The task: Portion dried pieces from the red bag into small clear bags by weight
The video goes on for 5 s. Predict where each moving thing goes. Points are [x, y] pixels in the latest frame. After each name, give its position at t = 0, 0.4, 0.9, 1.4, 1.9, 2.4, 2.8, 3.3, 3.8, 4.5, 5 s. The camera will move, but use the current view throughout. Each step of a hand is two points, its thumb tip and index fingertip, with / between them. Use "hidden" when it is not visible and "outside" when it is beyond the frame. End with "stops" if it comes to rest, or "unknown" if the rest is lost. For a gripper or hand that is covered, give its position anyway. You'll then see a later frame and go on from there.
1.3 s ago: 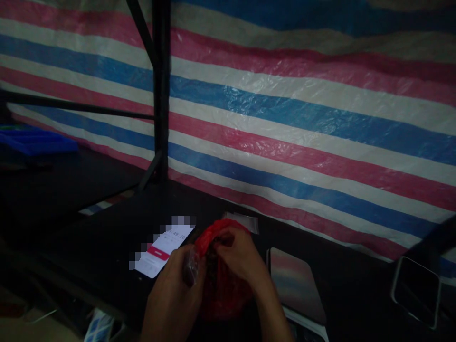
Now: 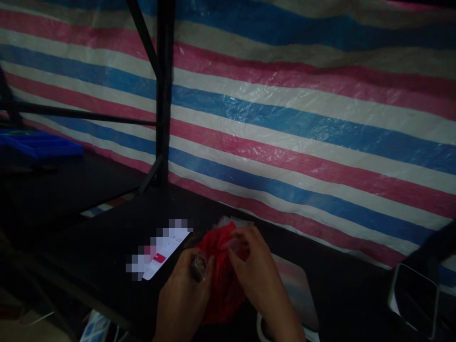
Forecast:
small clear zip bag of dried pieces: [198, 268] [178, 266] [176, 263] [187, 263] [196, 262] [191, 265] [192, 279] [227, 278] [286, 285] stops
red plastic bag: [222, 274] [222, 274] [222, 274] [222, 274] [222, 274] [222, 274] [222, 274] [222, 274] [222, 274] [217, 259] [213, 262]
left hand: [208, 257]/[204, 258] [193, 255]/[187, 258] [193, 251]/[186, 255] [204, 250]/[196, 252] [206, 255]/[201, 251] [205, 250]/[199, 252] [210, 258]/[202, 262] [231, 278]/[226, 252] [232, 285]/[237, 267] [198, 251]/[190, 244] [200, 260]/[195, 247]
right hand: [231, 251]/[224, 238] [225, 250]/[216, 251] [222, 256]/[213, 251] [228, 245]/[232, 242] [205, 258]/[202, 240] [226, 241]/[230, 230] [233, 248]/[226, 250] [242, 275]/[236, 277] [301, 265]/[294, 258] [267, 273]/[256, 265] [315, 263]/[306, 262]

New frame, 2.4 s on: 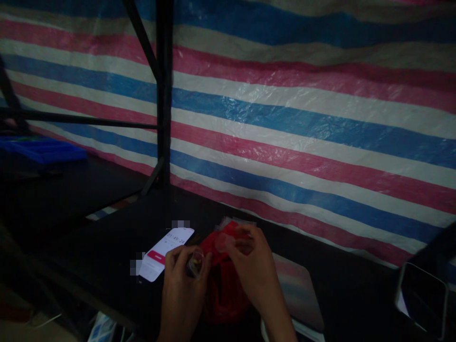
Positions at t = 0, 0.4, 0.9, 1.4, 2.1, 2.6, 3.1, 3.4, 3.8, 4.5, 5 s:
small clear zip bag of dried pieces: [195, 266] [195, 280] [230, 279] [290, 286] [290, 286] [290, 286] [273, 276] [242, 280] [228, 287] [224, 283] [221, 281]
red plastic bag: [223, 276] [223, 276] [223, 276] [223, 276] [222, 260] [216, 263] stops
left hand: [208, 251]/[202, 253] [213, 259]/[205, 263] [234, 279]/[229, 253] [235, 286]/[240, 267] [201, 252]/[193, 246] [203, 262]/[198, 248] unknown
right hand: [228, 241]/[232, 230] [236, 249]/[229, 251] [245, 275]/[239, 278] [305, 265]/[298, 258] [270, 273]/[259, 265] [319, 263]/[310, 262] [285, 261]/[279, 265] [240, 251]/[232, 252] [229, 254]/[224, 250] [229, 256]/[226, 243] [228, 257]/[223, 247]

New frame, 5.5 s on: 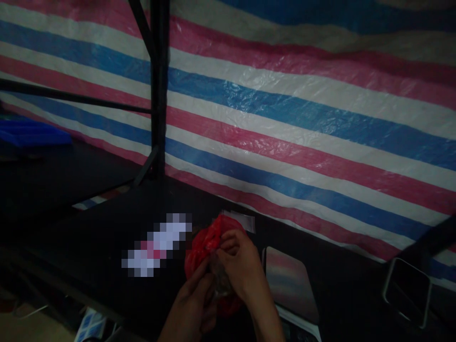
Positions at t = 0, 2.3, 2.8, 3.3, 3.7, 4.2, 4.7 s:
small clear zip bag of dried pieces: [221, 277] [289, 276] [282, 270] [221, 278] [216, 276] [232, 262] [291, 277]
right hand: [221, 253]/[219, 240] [306, 255]/[298, 252] [290, 258]/[284, 263] [224, 248]/[223, 243] [216, 243]/[209, 246] [242, 248]/[239, 241] [305, 257]/[300, 255]

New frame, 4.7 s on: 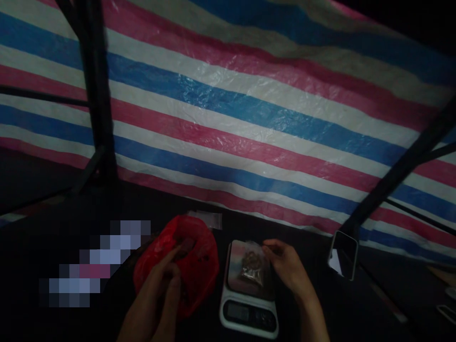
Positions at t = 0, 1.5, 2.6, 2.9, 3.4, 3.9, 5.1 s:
small clear zip bag of dried pieces: [253, 265] [243, 262] [202, 271] [205, 271] [204, 269] [206, 269] [201, 263]
left hand: [175, 270]/[174, 249] [207, 272]/[203, 256] [193, 262]/[196, 262] [194, 263]/[197, 261] [193, 262]/[196, 259] [196, 262]/[198, 258] [194, 256]/[194, 253]
right hand: [264, 244]/[262, 243] [251, 241]/[250, 242] [213, 256]/[216, 237] [214, 256]/[219, 239] [215, 255]/[221, 234] [210, 256]/[214, 237] [199, 254]/[202, 236]

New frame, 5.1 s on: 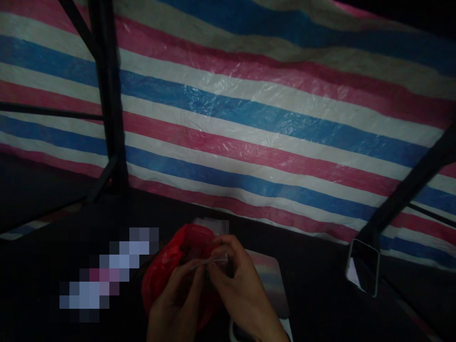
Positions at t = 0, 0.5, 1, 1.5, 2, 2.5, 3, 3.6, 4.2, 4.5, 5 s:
small clear zip bag of dried pieces: [209, 276] [209, 277] [209, 276] [217, 268] [236, 256] [234, 256] [233, 259] [251, 237] stops
red plastic bag: [182, 268] [182, 268] [182, 268] [182, 268] [182, 268] [182, 268] [182, 268] [182, 268] [185, 275] [182, 281] [190, 273]
left hand: [202, 267]/[202, 264] [203, 266]/[202, 263] [205, 265]/[206, 263] [212, 255]/[211, 254] [237, 240]/[227, 229] [234, 242]/[225, 233] [233, 245]/[232, 249] [217, 242]/[218, 237] [179, 242]/[184, 238] [171, 248]/[181, 242] [179, 240]/[187, 231]
right hand: [206, 266]/[209, 247] [208, 269]/[213, 238] [208, 266]/[214, 241] [217, 255]/[225, 232] [238, 238]/[247, 223] [236, 238]/[244, 223] [233, 242]/[243, 226] [257, 222]/[264, 220] [199, 247]/[187, 244] [194, 262]/[183, 260] [224, 222]/[220, 229]

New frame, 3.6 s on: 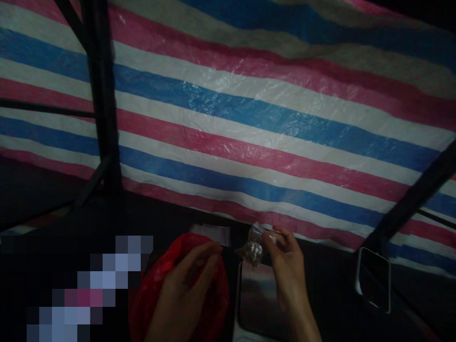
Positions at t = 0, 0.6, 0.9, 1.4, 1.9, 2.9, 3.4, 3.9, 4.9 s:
red plastic bag: [180, 290] [180, 296] [175, 302] [186, 293] [174, 321] [191, 306] [184, 320] [194, 319] [190, 320]
small clear zip bag: hidden hidden hidden [213, 234] [179, 253] [151, 285] [128, 306] [138, 293] [189, 279]
left hand: [218, 256]/[218, 249] [173, 256]/[180, 251] [165, 262]/[177, 254] [175, 252]/[184, 241] [183, 255]/[189, 228] [157, 272]/[169, 273] [140, 285]/[148, 292] [144, 273]/[159, 273] [189, 293]/[191, 264]
right hand: [262, 232]/[268, 229] [197, 262]/[183, 258] [191, 278]/[179, 275] [224, 230]/[220, 238] [181, 241]/[171, 251] [181, 282]/[173, 278] [193, 288]/[185, 281] [187, 289]/[185, 286] [189, 287]/[186, 272]

